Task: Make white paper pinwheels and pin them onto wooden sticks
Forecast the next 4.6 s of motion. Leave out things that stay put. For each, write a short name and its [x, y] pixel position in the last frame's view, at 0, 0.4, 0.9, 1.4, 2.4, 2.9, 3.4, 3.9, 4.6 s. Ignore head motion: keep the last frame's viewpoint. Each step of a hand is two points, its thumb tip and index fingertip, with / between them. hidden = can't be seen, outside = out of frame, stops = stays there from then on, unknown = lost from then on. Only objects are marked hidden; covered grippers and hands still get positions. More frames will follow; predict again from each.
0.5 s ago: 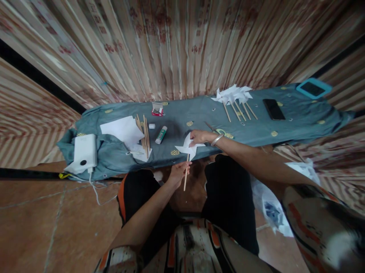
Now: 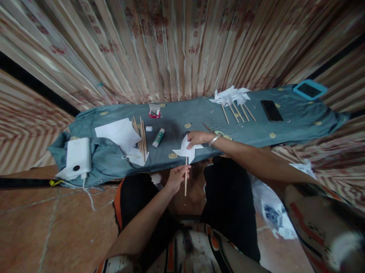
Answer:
white paper pinwheel on wooden stick: [188, 153] [188, 153] [188, 152] [187, 152] [187, 154] [186, 154] [187, 153] [186, 153] [188, 136]
left hand: [191, 165]/[191, 167] [191, 164]/[191, 167] [191, 164]/[191, 167] [191, 164]/[192, 168] [191, 164]/[192, 168] [191, 164]/[191, 167] [191, 165]/[191, 168] [190, 165]/[190, 168] [194, 150]/[194, 152]
right hand: [188, 151]/[189, 147] [187, 151]/[190, 147] [187, 151]/[189, 148] [186, 152]/[186, 149] [186, 151]/[188, 149] [185, 152]/[188, 150] [186, 152]/[188, 149] [185, 153]/[187, 149] [205, 123]/[199, 127]

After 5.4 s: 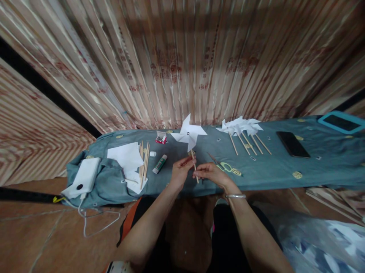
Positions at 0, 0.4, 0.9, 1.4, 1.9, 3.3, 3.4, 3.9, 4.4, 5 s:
white paper pinwheel on wooden stick: [190, 139] [196, 144] [200, 148] stops
left hand: [197, 160]/[196, 156] [199, 168]/[198, 165] [201, 172]/[199, 169] stops
right hand: [191, 175]/[194, 178] [216, 144]/[215, 146] [212, 147]/[213, 148] [210, 149]/[212, 151] [208, 152]/[208, 154] [216, 149]/[217, 151] [215, 150]/[217, 151] [207, 152]/[209, 155] [202, 154]/[204, 158] [216, 148]/[218, 154]

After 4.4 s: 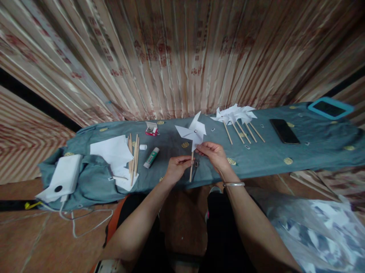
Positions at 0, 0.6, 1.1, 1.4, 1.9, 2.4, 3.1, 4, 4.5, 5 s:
white paper pinwheel on wooden stick: [195, 136] [195, 137] [203, 143] [201, 140] [197, 138] [196, 134] [200, 135] [208, 142] [204, 139] [201, 137]
left hand: [195, 162]/[194, 158] [196, 163]/[195, 159] [200, 169]/[200, 165] [199, 168]/[198, 164] [197, 164]/[196, 161] [198, 160]/[196, 158] [200, 161]/[198, 158] [203, 168]/[203, 165] [202, 165]/[200, 162] [200, 164]/[199, 160]
right hand: [196, 146]/[198, 150] [211, 138]/[213, 145] [217, 136]/[216, 135] [213, 138]/[214, 138] [209, 140]/[210, 142] [201, 143]/[202, 149] [200, 145]/[199, 153] [224, 136]/[224, 142] [218, 138]/[218, 144] [211, 141]/[212, 144]

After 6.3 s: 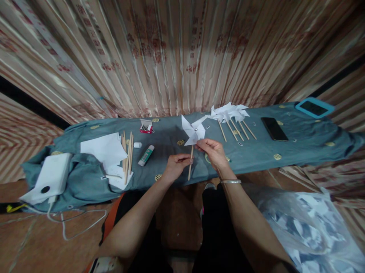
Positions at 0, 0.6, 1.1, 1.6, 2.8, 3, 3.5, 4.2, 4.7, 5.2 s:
white paper pinwheel on wooden stick: [194, 134] [193, 134] [190, 130] [198, 129] [209, 140] [207, 138] [205, 136] [199, 130] [187, 121] [198, 109]
left hand: [194, 161]/[194, 157] [193, 159]/[192, 156] [192, 155]/[191, 152] [199, 156]/[197, 153] [206, 169]/[205, 165] [204, 167]/[203, 163] [202, 164]/[201, 160] [201, 158]/[199, 154] [195, 149]/[192, 146] [190, 148]/[190, 148]
right hand: [196, 142]/[196, 145] [200, 140]/[200, 144] [202, 142]/[202, 146] [208, 142]/[207, 144] [222, 134]/[220, 134] [218, 136]/[219, 137] [214, 137]/[214, 139] [203, 149]/[202, 151] [189, 161]/[193, 164] [199, 143]/[202, 147]

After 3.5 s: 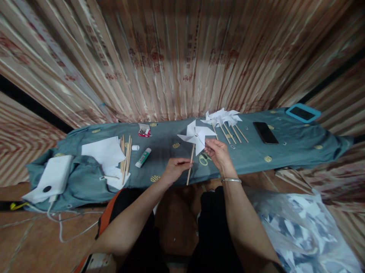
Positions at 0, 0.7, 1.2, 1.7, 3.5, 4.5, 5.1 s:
white paper pinwheel on wooden stick: [196, 139] [191, 133] [180, 127] [192, 116] [206, 124] stops
left hand: [194, 165]/[193, 162] [193, 159]/[192, 156] [187, 151]/[185, 149] [182, 150]/[183, 150] [173, 153]/[176, 164] [116, 169]/[117, 161] [116, 167]/[117, 162]
right hand: [205, 140]/[205, 142] [194, 150]/[194, 153] [182, 162]/[186, 165] [192, 145]/[195, 150] unknown

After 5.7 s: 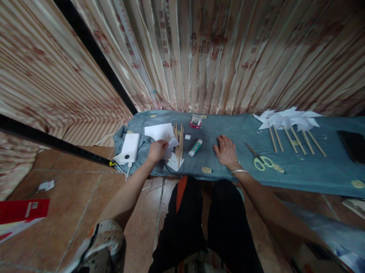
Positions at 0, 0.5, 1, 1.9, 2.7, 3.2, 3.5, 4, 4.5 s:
small white paper square: [170, 143] [169, 142] [169, 142] [234, 156] [229, 155] [226, 154] [226, 153] [225, 153] [228, 154]
left hand: [167, 144]/[169, 146] [166, 144]/[168, 145] [166, 142]/[167, 145] [229, 165]/[230, 165] [222, 162]/[224, 155] [220, 161]/[223, 157] [225, 167]/[230, 161] stops
right hand: [215, 145]/[218, 138] [215, 145]/[217, 138] [215, 145]/[217, 138] [249, 158]/[240, 149] [233, 157]/[232, 158] [230, 151]/[228, 153] [229, 151]/[228, 152] [229, 151]/[227, 153] [228, 156]/[230, 149]

